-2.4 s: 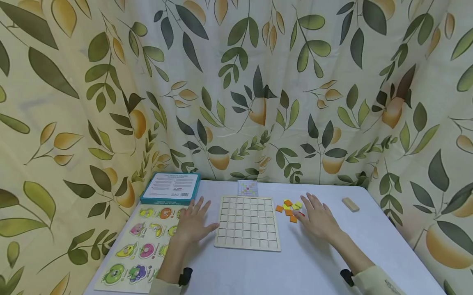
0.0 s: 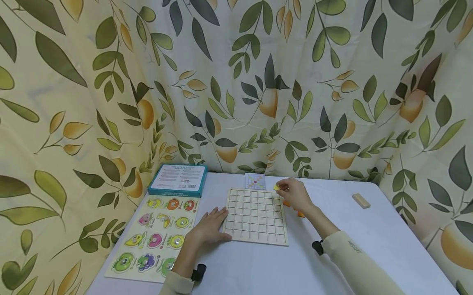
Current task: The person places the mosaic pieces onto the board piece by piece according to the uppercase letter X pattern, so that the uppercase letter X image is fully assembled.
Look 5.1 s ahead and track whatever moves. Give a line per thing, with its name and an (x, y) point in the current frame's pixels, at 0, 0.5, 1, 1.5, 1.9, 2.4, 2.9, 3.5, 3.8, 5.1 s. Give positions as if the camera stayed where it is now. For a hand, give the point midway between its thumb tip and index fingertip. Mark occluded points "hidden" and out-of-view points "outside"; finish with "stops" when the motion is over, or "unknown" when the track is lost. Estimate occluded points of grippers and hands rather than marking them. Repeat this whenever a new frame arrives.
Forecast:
yellow square mosaic tile: (277, 188) (261, 188) (251, 190) (243, 194) (240, 196) stops
right hand: (285, 189) (269, 189) (259, 189) (252, 192) (249, 195) (249, 197) (260, 192) (293, 191) (306, 194) (318, 199)

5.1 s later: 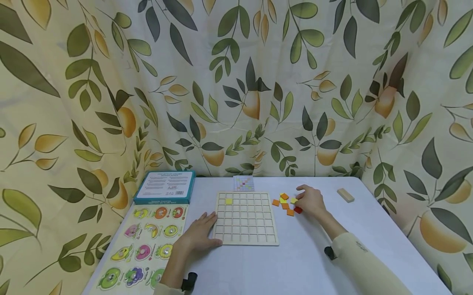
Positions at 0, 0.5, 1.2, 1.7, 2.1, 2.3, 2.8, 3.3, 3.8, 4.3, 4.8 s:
yellow square mosaic tile: (293, 201) (290, 196) (269, 194) (253, 198) (243, 201) (239, 202) (234, 206) stops
right hand: (305, 197) (301, 191) (280, 190) (263, 195) (253, 197) (249, 200) (244, 202) (245, 204) (248, 200) (270, 194) (294, 199)

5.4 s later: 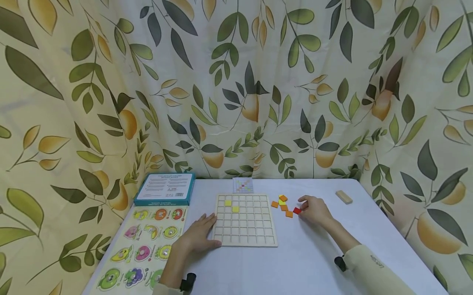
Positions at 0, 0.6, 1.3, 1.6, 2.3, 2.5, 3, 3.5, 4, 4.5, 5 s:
red square mosaic tile: (297, 211) (297, 210) (296, 206) (288, 203) (263, 203) (258, 205) (248, 209) (242, 214) stops
right hand: (307, 208) (308, 208) (304, 204) (297, 200) (273, 200) (268, 201) (258, 205) (251, 210) (251, 213) (253, 211) (271, 200)

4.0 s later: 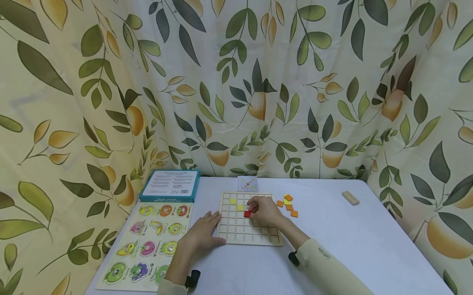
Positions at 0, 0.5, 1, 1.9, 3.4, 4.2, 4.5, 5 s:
orange square mosaic tile: (288, 197) (288, 197) (288, 197) (288, 197) (273, 196) (262, 201) stops
right hand: (256, 212) (258, 210) (276, 199) (296, 196) (282, 191) (272, 195) stops

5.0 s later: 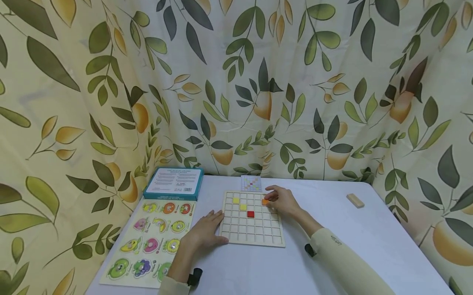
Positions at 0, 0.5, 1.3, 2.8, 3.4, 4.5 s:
orange square mosaic tile: hidden hidden (283, 204) (274, 199) (265, 202) (258, 207)
right hand: (274, 197) (280, 193) (292, 202) (284, 196) (274, 198) (267, 204)

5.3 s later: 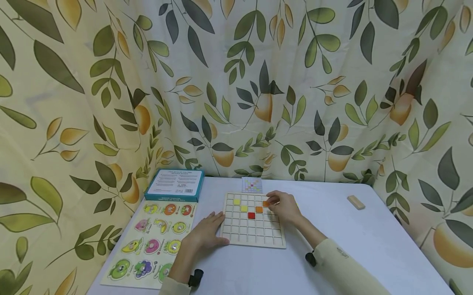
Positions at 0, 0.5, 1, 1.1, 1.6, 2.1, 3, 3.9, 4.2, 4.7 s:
yellow square mosaic tile: hidden hidden (293, 205) (292, 205) (292, 205) (288, 203) (267, 214) (259, 223) stops
right hand: (276, 201) (298, 199) (303, 203) (303, 203) (302, 201) (297, 200) (277, 209) (267, 219) (268, 220) (272, 213)

